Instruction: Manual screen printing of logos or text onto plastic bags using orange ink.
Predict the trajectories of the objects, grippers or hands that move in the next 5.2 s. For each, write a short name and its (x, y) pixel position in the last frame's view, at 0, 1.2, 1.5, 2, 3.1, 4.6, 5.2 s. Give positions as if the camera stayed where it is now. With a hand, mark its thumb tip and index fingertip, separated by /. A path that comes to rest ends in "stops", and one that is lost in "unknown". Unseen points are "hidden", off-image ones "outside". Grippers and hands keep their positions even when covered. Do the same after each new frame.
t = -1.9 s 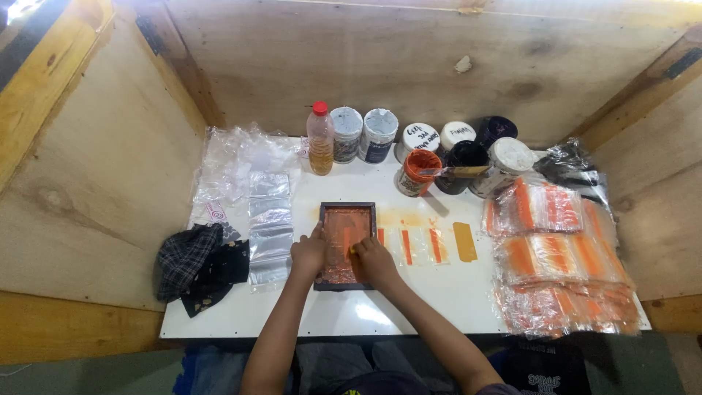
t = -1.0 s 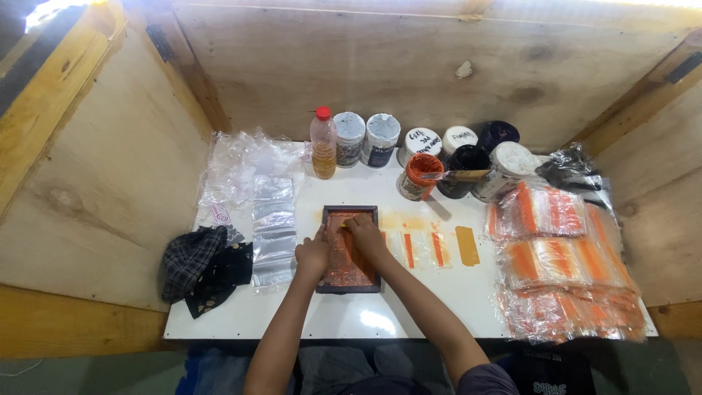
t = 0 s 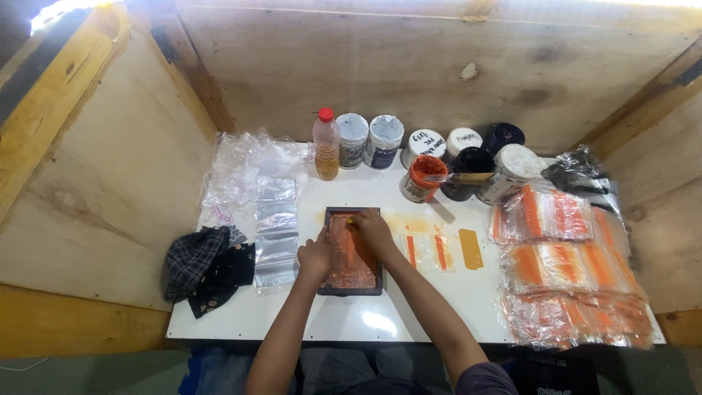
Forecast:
small yellow squeegee: (352, 221) (349, 217) (347, 240) (346, 264) (354, 270) (350, 219) (343, 253)
right hand: (350, 225)/(351, 219) (350, 222)/(349, 217) (346, 245)/(345, 240) (350, 272)/(347, 265) (357, 276)/(354, 266) (353, 222)/(354, 219) (345, 261)/(343, 254)

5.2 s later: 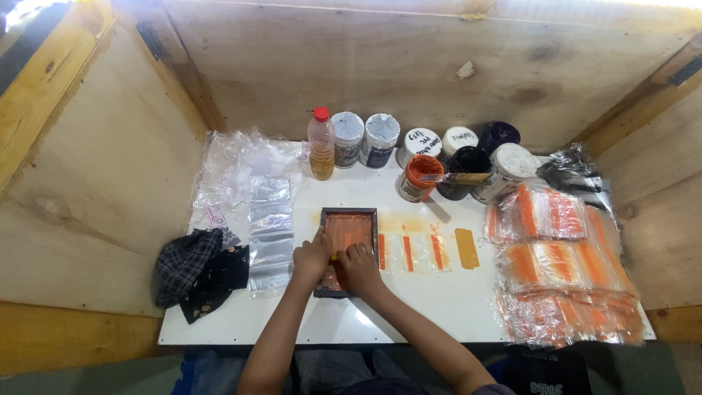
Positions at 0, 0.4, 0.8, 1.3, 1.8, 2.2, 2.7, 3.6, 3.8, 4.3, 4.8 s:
small yellow squeegee: (338, 256) (354, 240) (354, 222) (352, 271) (352, 218) (348, 232) (349, 272) (356, 261) (357, 277) (346, 217) (342, 252)
left hand: (319, 263)/(322, 242) (327, 253)/(323, 231) (321, 251)/(321, 242) (322, 246)/(321, 237) stops
right hand: (340, 264)/(338, 256) (354, 248)/(353, 242) (359, 224)/(355, 222) (355, 275)/(354, 270) (357, 221)/(354, 218) (348, 236)/(349, 232) (353, 280)/(352, 271) (354, 264)/(358, 261) (357, 280)/(357, 275) (348, 218)/(348, 218) (344, 256)/(343, 253)

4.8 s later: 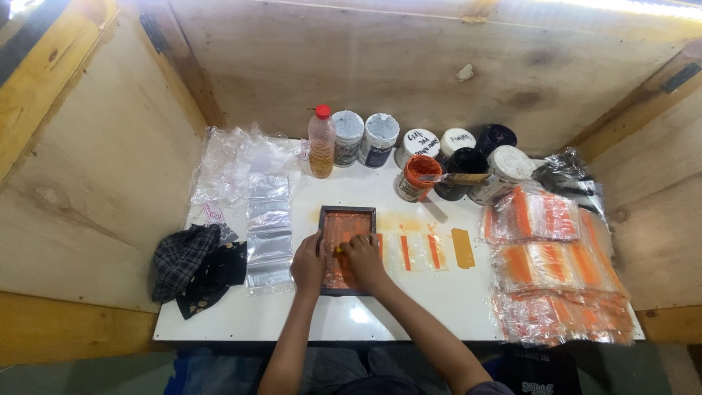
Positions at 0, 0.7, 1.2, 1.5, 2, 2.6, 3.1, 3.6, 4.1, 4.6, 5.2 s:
small yellow squeegee: (340, 249) (340, 218) (336, 249) (342, 274) (350, 222) (349, 274) (354, 218) (352, 260) (350, 233) (343, 237) (345, 262)
right hand: (342, 253)/(340, 250) (340, 219)/(343, 217) (335, 258)/(335, 250) (344, 278)/(345, 273) (352, 225)/(352, 223) (348, 278)/(349, 272) (358, 219)/(356, 218) (351, 266)/(353, 260) (351, 237)/(352, 232) (340, 241)/(345, 237) (346, 270)/(348, 260)

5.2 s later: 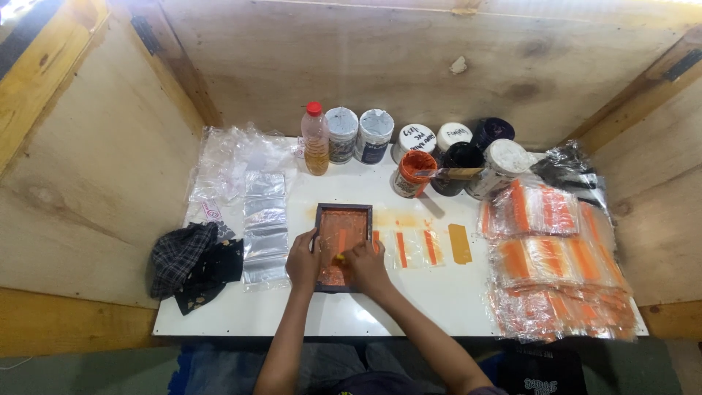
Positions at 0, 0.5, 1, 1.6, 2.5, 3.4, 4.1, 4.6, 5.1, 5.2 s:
dark-framed printing screen: (342, 247) (342, 248) (342, 248) (342, 249) (341, 247) (342, 248) (340, 247) (336, 246) (322, 245) (323, 244)
small yellow squeegee: (341, 258) (337, 216) (333, 262) (344, 218) (347, 258) (344, 211) (337, 209) stops
plastic bag strip with orange stripes: (392, 248) (392, 248) (392, 248) (392, 248) (392, 248) (392, 248) (387, 248) (391, 246) (416, 242) (421, 242)
left hand: (318, 239)/(316, 230) (316, 239)/(314, 231) (317, 238)/(315, 230) (316, 240)/(314, 230) (317, 239)/(315, 230) (316, 240)/(314, 230) (316, 241)/(312, 232) (313, 241)/(308, 230) (296, 242)/(291, 233) (297, 241)/(292, 232)
right hand: (341, 266)/(344, 257) (341, 219)/(339, 218) (335, 269)/(335, 262) (348, 218)/(346, 216) (344, 269)/(346, 260) (358, 213)/(355, 204) (433, 234)/(433, 230) (442, 234)/(441, 235) (471, 242)/(473, 239) (478, 240)/(479, 238)

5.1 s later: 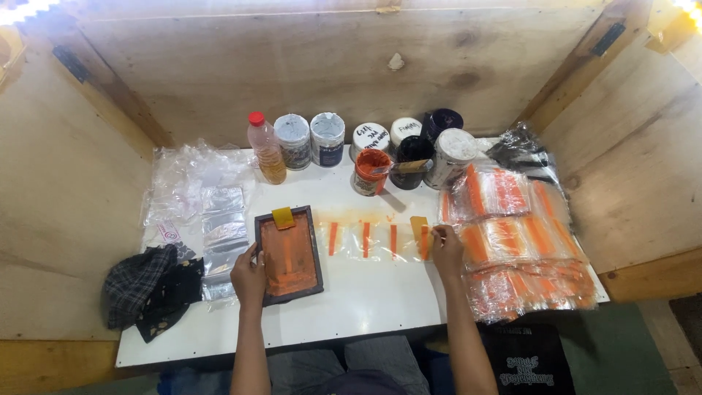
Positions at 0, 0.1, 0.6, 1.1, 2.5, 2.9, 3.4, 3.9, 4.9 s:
plastic bag strip with orange stripes: (377, 239) (382, 239) (386, 239) (394, 237) (468, 237) (512, 233) (514, 240) stops
left hand: (261, 254)/(256, 245) (262, 252)/(256, 244) (327, 237)/(333, 228) (333, 235)/(334, 236) (396, 236)/(392, 220) (446, 247)/(442, 229) (461, 252)/(456, 235) (447, 258)/(450, 247) (265, 272)/(255, 262)
right hand: (434, 232)/(436, 229) (440, 230)/(440, 227) (439, 232)/(448, 217) (452, 229)/(461, 215) (539, 222)/(552, 208) (581, 214)/(591, 198) (578, 223)/(580, 210) (590, 233)/(591, 223) (403, 238)/(397, 231)

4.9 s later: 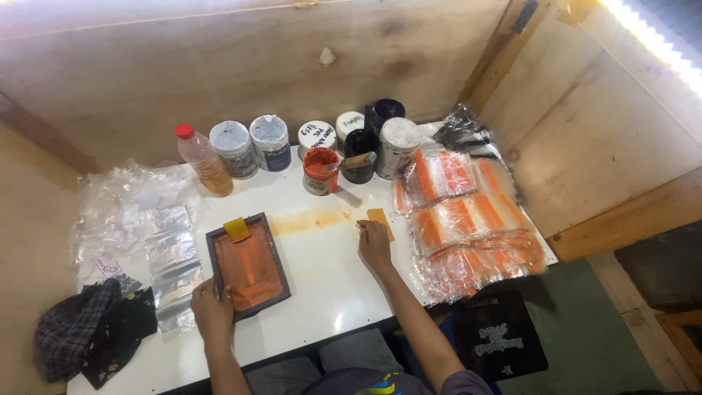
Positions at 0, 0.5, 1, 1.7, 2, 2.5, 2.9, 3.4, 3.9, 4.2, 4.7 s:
dark-framed printing screen: (248, 267) (312, 246) (366, 221) (373, 220) stops
clear plastic bag strip: (173, 267) (173, 267) (173, 267) (174, 266) (177, 268) (180, 268) (180, 269) (178, 271) (189, 272) (269, 256) (281, 256)
left hand: (225, 288)/(214, 279) (294, 264)/(281, 252) (354, 236)/(338, 223) (172, 289)/(145, 290) (169, 296)/(157, 297) (158, 299)/(159, 295) (174, 292)/(165, 292) (151, 305)/(147, 300) (206, 294)/(204, 285) (302, 263)/(308, 256) (277, 260)/(262, 246)
right hand: (365, 230)/(358, 223) (383, 221)/(379, 212) (397, 233)/(389, 224) (316, 250)/(307, 246) (321, 246)/(311, 241) (324, 245)/(314, 238) (324, 244)/(315, 237) (324, 243)/(316, 235) (316, 250)/(311, 239) (306, 265)/(308, 235) (323, 249)/(316, 234)

